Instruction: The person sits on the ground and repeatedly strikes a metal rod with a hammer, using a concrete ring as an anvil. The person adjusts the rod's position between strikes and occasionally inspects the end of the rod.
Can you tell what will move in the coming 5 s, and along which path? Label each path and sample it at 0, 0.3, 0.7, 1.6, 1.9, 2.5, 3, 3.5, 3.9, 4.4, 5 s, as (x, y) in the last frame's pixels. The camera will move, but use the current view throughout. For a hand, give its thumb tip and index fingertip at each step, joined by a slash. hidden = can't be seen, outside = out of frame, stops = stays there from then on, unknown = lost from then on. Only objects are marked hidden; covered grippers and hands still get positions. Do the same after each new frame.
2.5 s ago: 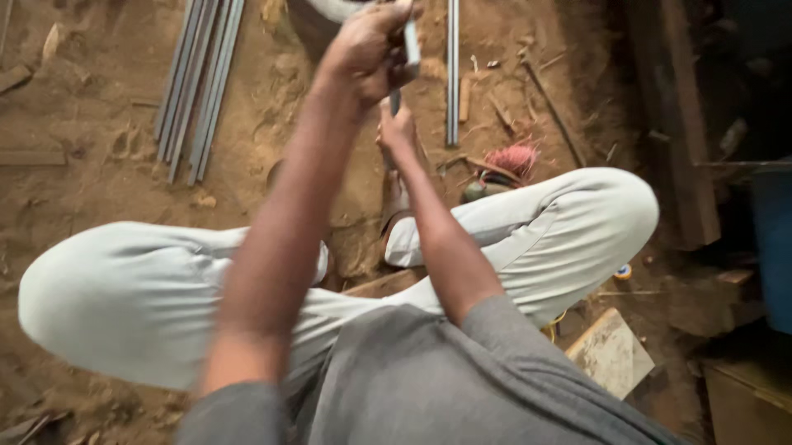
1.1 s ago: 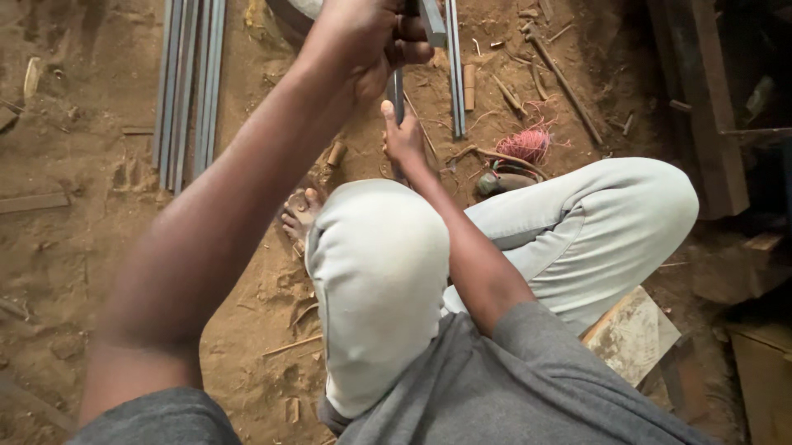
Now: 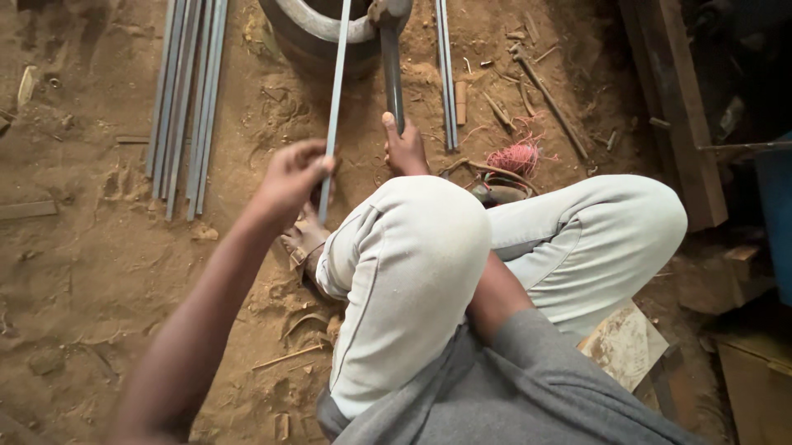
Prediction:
long square metal rod: (335, 105) (312, 144) (304, 161) (306, 100) (304, 102) (298, 101) (298, 87) (291, 89) (283, 78) outside (350, 21)
hammer with metal pipe handle: (392, 77) (392, 75) (391, 79) (407, 73) (435, 7) (441, 2) (414, 29) (394, 8) (403, 62) (392, 65) (389, 70)
left hand: (332, 160)/(336, 151) (293, 268)/(297, 253) (278, 312)/(283, 297) (279, 312)/(267, 299) (272, 313)/(258, 303) (266, 328)/(253, 321) (266, 301)/(256, 299) (270, 281)/(265, 281) (258, 284)/(256, 287) (264, 82)/(267, 96) (357, 47)/(365, 51)
right hand: (382, 105)/(384, 118) (382, 106)/(385, 122) (378, 103)/(382, 121) (402, 81)/(392, 104) (422, 12)/(413, 13) (433, 1)/(424, 10) (403, 46)/(396, 60) (386, 12)/(388, 33) (395, 95)/(400, 117) (380, 89)/(386, 109) (370, 84)/(363, 112)

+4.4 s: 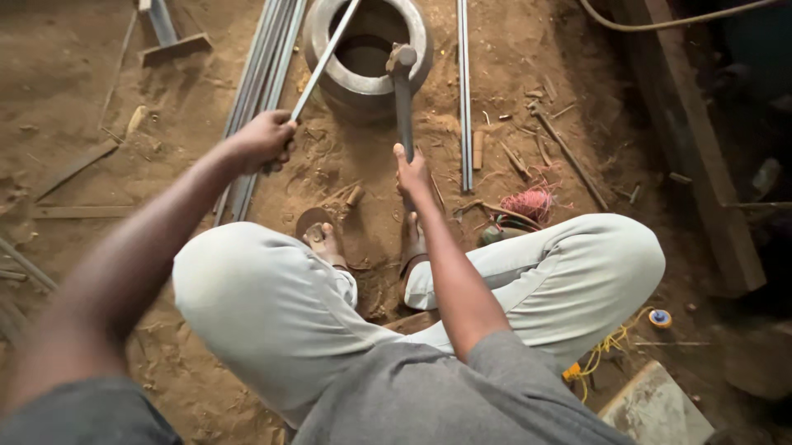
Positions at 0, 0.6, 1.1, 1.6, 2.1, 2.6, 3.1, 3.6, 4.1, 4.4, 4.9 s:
long square metal rod: (323, 62) (366, 79) (373, 121) (381, 133) (383, 134) (368, 123) (370, 126) (383, 133) (381, 150) (371, 108) (370, 101)
hammer with metal pipe handle: (403, 114) (398, 117) (393, 102) (393, 97) (398, 106) (414, 110) (407, 70) (425, 110) (422, 119) (423, 111) (451, 89)
left hand: (297, 123)/(299, 134) (370, 98)/(378, 102) (366, 142)/(390, 131) (369, 133)/(395, 124) (380, 145)/(397, 140) (370, 180)/(367, 180) (368, 195)/(372, 209) (386, 189)/(402, 195) (391, 178)/(399, 182) (376, 147)/(378, 149) (372, 132)/(381, 144)
right hand: (392, 132)/(398, 150) (380, 128)/(376, 150) (394, 138)/(412, 139) (394, 155)/(415, 133) (420, 149)/(409, 132) (410, 116)/(398, 128) (395, 69)/(406, 72) (412, 121)/(418, 131) (407, 122)/(409, 137) (411, 121)/(407, 139) (454, 94)/(433, 106)

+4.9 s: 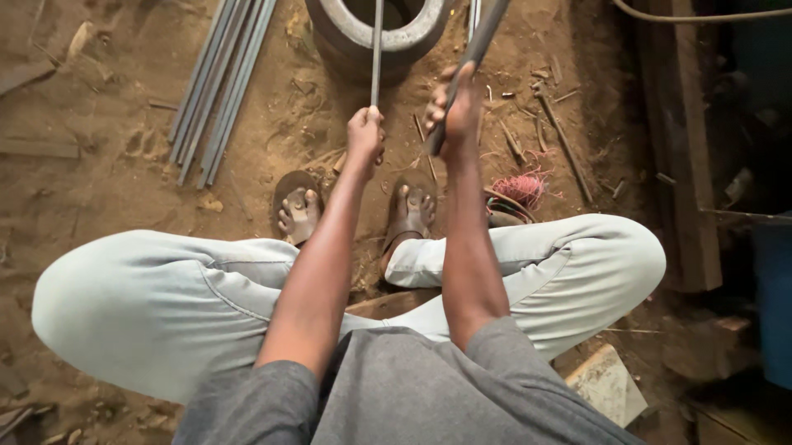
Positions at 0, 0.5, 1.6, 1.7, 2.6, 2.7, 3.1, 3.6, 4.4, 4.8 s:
long square metal rod: (376, 59) (373, 60) (376, 69) (376, 70) (394, 78) (397, 77) (409, 95) (380, 121) (340, 104) (340, 94)
hammer with metal pipe handle: (471, 59) (414, 45) (426, 88) (426, 88) (398, 168) (397, 168) (383, 192) (394, 169) (458, 142) (450, 132)
left hand: (375, 96)/(383, 110) (369, 97)/(381, 112) (378, 120)/(380, 129) (379, 123)/(383, 124) (401, 94)/(405, 100) (404, 83)/(409, 94) (416, 102)/(421, 117) (387, 89)/(394, 94) (338, 123)/(352, 116) (333, 129)/(347, 127)
right hand: (476, 66)/(448, 76) (416, 43)/(410, 59) (407, 100)/(410, 115) (406, 100)/(407, 119) (385, 154)/(375, 169) (385, 156)/(374, 171) (372, 152)/(361, 154) (381, 150)/(371, 167) (449, 140)/(438, 147) (439, 140)/(428, 148)

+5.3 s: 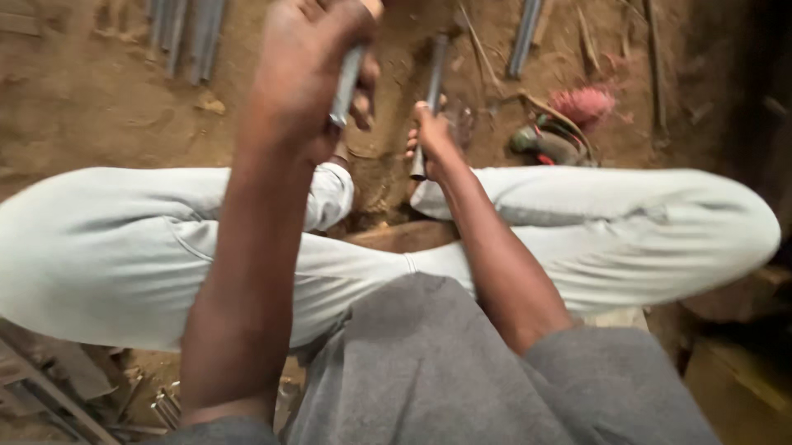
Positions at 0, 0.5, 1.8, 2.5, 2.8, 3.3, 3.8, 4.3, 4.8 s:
long square metal rod: (350, 72) (355, 66) outside outside (441, 4) outside outside outside outside
hammer with metal pipe handle: (432, 99) (442, 102) (376, 141) (402, 118) (403, 143) (400, 124) (400, 113) (416, 120) (452, 104)
left hand: (374, 4)/(374, 21) outside/(369, 12) (347, 29)/(368, 16) (403, 46)/(411, 30) (447, 30)/(455, 24) (429, 22)/(430, 29) (392, 29)/(393, 32) (333, 41)/(320, 26) (331, 52)/(315, 22)
right hand: (421, 97)/(416, 113) (434, 104)/(425, 120) (369, 161)/(363, 174) (395, 120)/(385, 134) (400, 117)/(394, 136) (393, 107)/(389, 123) (390, 116)/(385, 127) (405, 125)/(404, 135) (434, 120)/(432, 126)

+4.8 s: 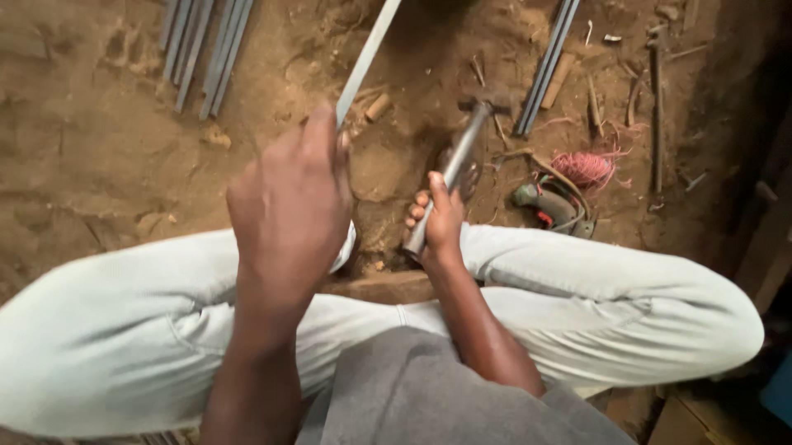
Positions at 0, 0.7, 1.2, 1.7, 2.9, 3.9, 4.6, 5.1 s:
long square metal rod: (365, 59) (369, 64) (358, 95) (360, 105) (376, 125) (382, 130) (434, 114) (449, 128)
hammer with metal pipe handle: (455, 166) (458, 147) (409, 142) (402, 155) (411, 189) (433, 138) (503, 98) (510, 90)
left hand: (341, 149)/(327, 117) (345, 150)/(331, 131) (346, 129)/(333, 132) (351, 128)/(340, 131) (382, 134)/(363, 127) (398, 134)/(376, 123) (441, 134)/(455, 117) (463, 126)/(472, 121)
right hand: (437, 180)/(434, 183) (444, 159)/(435, 160) (396, 155)/(390, 163) (385, 167)/(387, 177) (399, 188)/(396, 199) (419, 138)/(413, 149) (503, 90)/(492, 93) (492, 90)/(484, 97)

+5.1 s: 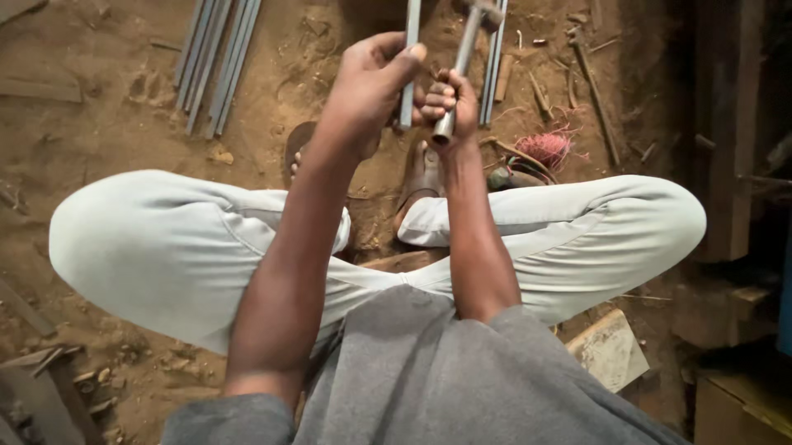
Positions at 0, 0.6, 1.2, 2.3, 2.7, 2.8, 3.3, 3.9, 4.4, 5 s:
long square metal rod: (411, 56) (420, 74) (430, 91) (461, 85) (451, 88) (451, 89) (450, 89) (454, 94) (397, 29) outside
hammer with metal pipe handle: (462, 64) (446, 138) (435, 121) hidden hidden hidden hidden hidden (425, 72) (459, 98)
right hand: (448, 68)/(443, 73) (445, 91)/(440, 94) (432, 84)/(433, 85) (441, 92)/(434, 79) (447, 85)/(438, 75) (449, 83)/(439, 74) (435, 88)/(434, 86) (418, 101)/(431, 96) (401, 100)/(412, 91) (433, 94)/(430, 100)

